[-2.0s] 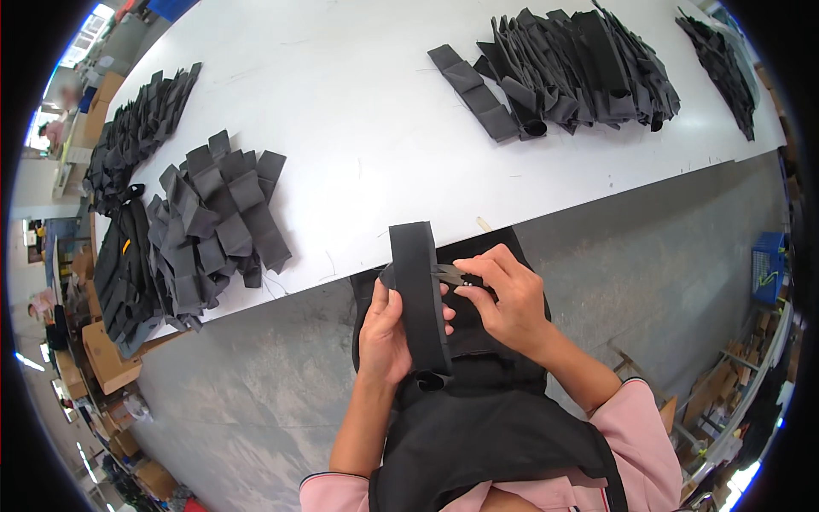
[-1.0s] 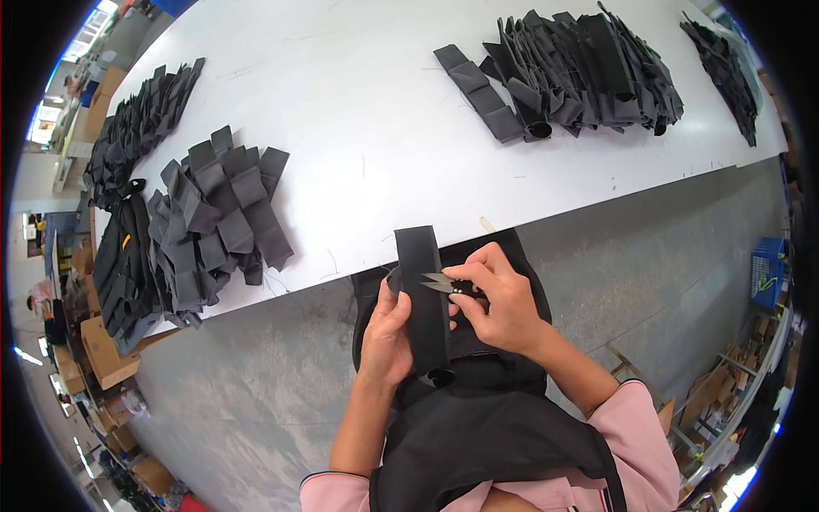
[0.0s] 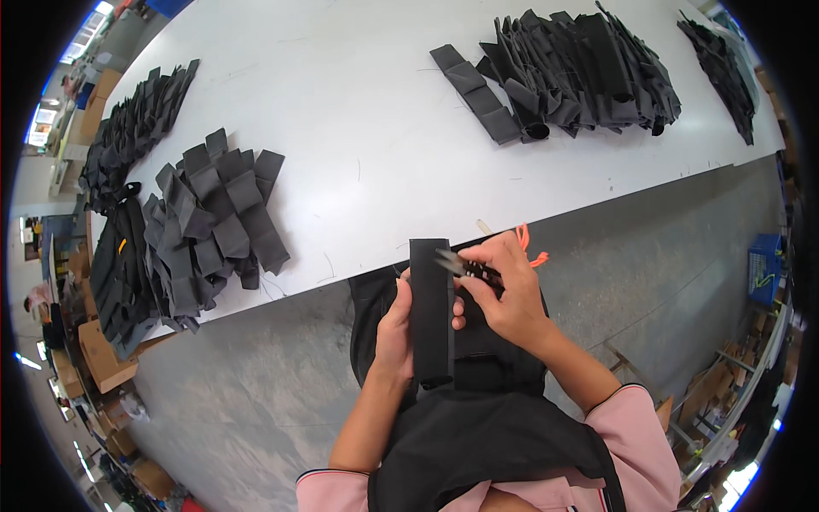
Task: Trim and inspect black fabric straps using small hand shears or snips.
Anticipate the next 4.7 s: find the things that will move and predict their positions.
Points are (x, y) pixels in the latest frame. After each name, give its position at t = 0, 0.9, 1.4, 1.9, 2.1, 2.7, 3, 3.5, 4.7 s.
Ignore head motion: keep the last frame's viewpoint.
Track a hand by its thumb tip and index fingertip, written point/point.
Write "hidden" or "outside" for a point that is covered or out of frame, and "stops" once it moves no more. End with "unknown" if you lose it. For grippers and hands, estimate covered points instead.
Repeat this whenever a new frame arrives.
black fabric strap: (431, 311) (418, 271) (434, 309) (421, 265) (434, 264) (430, 311) (433, 311) stops
thread snips with orange cord: (467, 268) (462, 253) (473, 259) (470, 238) (457, 238) (476, 279) (469, 287) (473, 288) (450, 294)
left hand: (395, 275)/(438, 267) (437, 285)/(420, 252) (424, 281)/(428, 254) (431, 283)/(409, 248) (450, 285)/(417, 238) (431, 286)/(437, 282) (435, 291)/(437, 288) (437, 294)/(437, 288) (446, 308)/(434, 292)
right hand: (467, 276)/(468, 254) (464, 266)/(468, 242) (469, 269)/(469, 250) (474, 251)/(473, 234) (451, 249)/(451, 230) (477, 283)/(484, 263) (475, 294)/(471, 276) (479, 293)/(475, 278) (461, 300)/(451, 283)

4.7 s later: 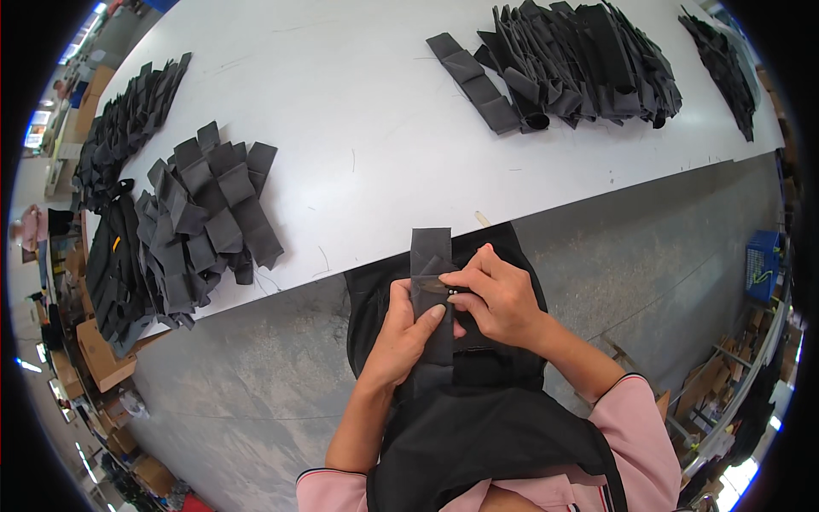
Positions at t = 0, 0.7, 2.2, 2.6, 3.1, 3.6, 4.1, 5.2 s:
black fabric strap: (434, 307) (440, 310) (424, 300) (416, 296) (423, 298) (424, 289) (426, 260) (406, 275)
left hand: (443, 302)/(431, 286) (430, 294)/(447, 287) (409, 284)/(429, 275) (400, 278)/(418, 282) (404, 279)/(427, 283) (408, 275)/(419, 277) (426, 277)/(425, 257) (396, 273)/(403, 256)
right hand: (459, 294)/(449, 276) (465, 297)/(456, 278) (431, 288)/(434, 276) (455, 289)/(457, 268) (446, 283)/(441, 275) (429, 287)/(432, 275) (432, 284)/(435, 279) (450, 292)/(448, 273)

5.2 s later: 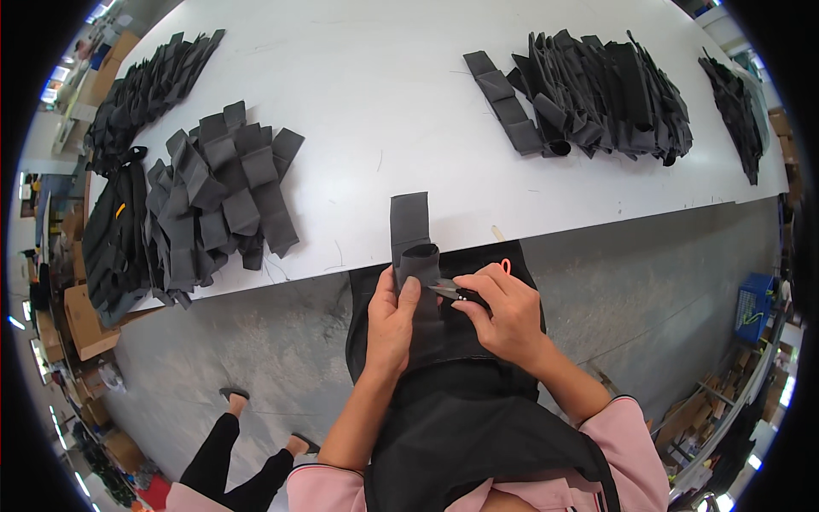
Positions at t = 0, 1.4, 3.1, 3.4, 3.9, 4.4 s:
black fabric strap: (421, 279) (437, 296) (437, 296) (440, 297) (436, 293) (389, 249)
thread snips with orange cord: (456, 293) (454, 307) (456, 283) (459, 281) (460, 270) (462, 327)
left hand: (412, 276)/(419, 261) (442, 316)/(437, 287) (439, 309)/(425, 268) (445, 312)/(431, 272) (436, 301)/(433, 277) (373, 244)/(393, 239)
right hand: (462, 300)/(464, 281) (462, 313)/(457, 299) (469, 289)/(459, 273) (475, 286)/(462, 270) (465, 272)/(461, 260) (463, 334)/(462, 318)

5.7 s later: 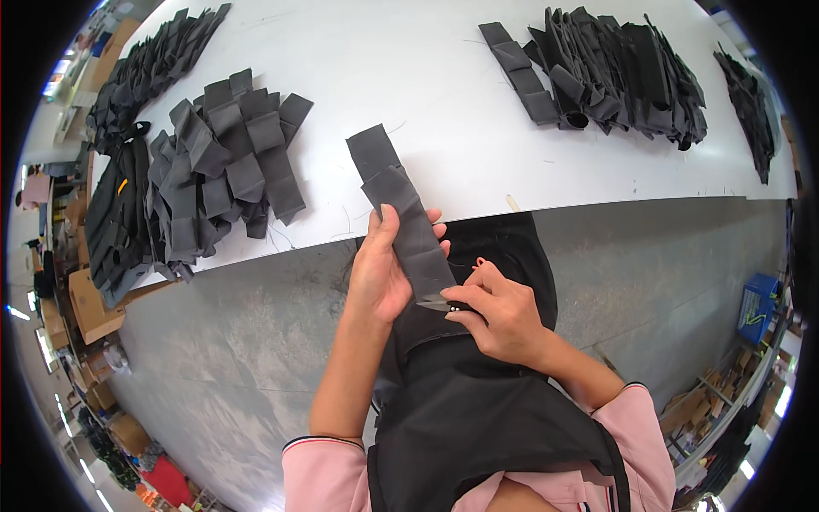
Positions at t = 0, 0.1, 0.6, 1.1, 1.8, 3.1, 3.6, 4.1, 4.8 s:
black fabric strap: (403, 214) (404, 213) (403, 215) (415, 213) (415, 221) (424, 224) (431, 225) (459, 267) (443, 301)
thread snips with orange cord: (449, 306) (446, 305) (460, 305) (460, 274) (479, 290) (455, 293) (457, 289) (484, 252) (494, 222)
left hand: (385, 204)/(408, 201) (385, 204)/(407, 201) (384, 205)/(402, 203) (394, 207)/(419, 200) (405, 205)/(420, 204) (414, 217)/(426, 210) (417, 216)/(433, 213) (457, 277)/(449, 232) (460, 285)/(448, 265)
right hand: (454, 313)/(454, 295) (451, 314)/(451, 295) (463, 313)/(460, 294) (449, 298)/(449, 264) (483, 297)/(487, 275) (459, 302)/(464, 281) (463, 303)/(464, 285) (476, 248)/(474, 232) (476, 233)/(472, 225)

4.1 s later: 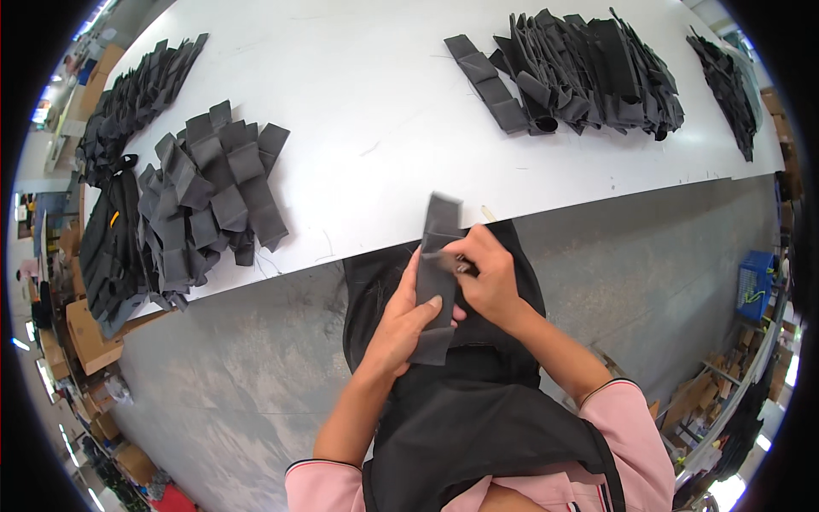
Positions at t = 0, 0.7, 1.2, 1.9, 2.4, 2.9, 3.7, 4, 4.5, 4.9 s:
black fabric strap: (438, 282) (424, 316) (423, 316) (422, 316) (423, 318) (408, 293) (427, 264) (424, 269) (422, 278) (425, 289)
thread snips with orange cord: (461, 265) (469, 235) (476, 284) (474, 284) (455, 287) (462, 328) (454, 254) (469, 275) (462, 281) (470, 285)
left hand: (436, 292)/(426, 248) (439, 299)/(426, 281) (430, 293)/(427, 268) (432, 297)/(426, 269) (435, 305)/(431, 285) (385, 230)/(403, 234) (424, 282)/(419, 272) (424, 274)/(422, 270) (422, 295)/(418, 295) (424, 303)/(424, 301)
right hand: (453, 262)/(448, 246) (451, 247)/(447, 239) (477, 295)/(477, 271) (470, 295)/(471, 274) (452, 295)/(458, 279) (453, 333)/(449, 304) (435, 268)/(438, 270) (466, 281)/(472, 257) (476, 284)/(464, 266) (480, 293)/(470, 278)

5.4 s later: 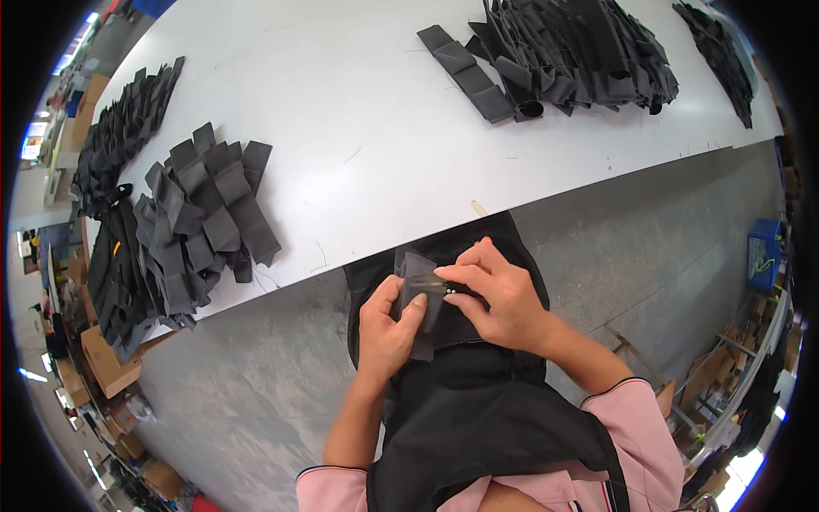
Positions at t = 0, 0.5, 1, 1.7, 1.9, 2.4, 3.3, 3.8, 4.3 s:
black fabric strap: (421, 296) (426, 296) (435, 311) (420, 305) (420, 306) (421, 307) (426, 306) stops
thread snips with orange cord: (445, 288) (452, 288) (453, 281) (467, 313) (464, 315) (463, 315) (460, 319) (454, 322) (450, 323)
left hand: (423, 297)/(423, 295) (425, 293)/(424, 292) (411, 290)/(427, 286) (411, 281)/(420, 285) (412, 282)/(421, 288) (415, 284)/(420, 293) stops
right hand: (455, 296)/(442, 273) (458, 293)/(450, 271) (436, 283)/(440, 274) (467, 325)/(466, 301) (467, 323)/(464, 304) (467, 325)/(467, 306) (468, 329)/(468, 313) (459, 330)/(462, 316) (455, 332)/(459, 317)

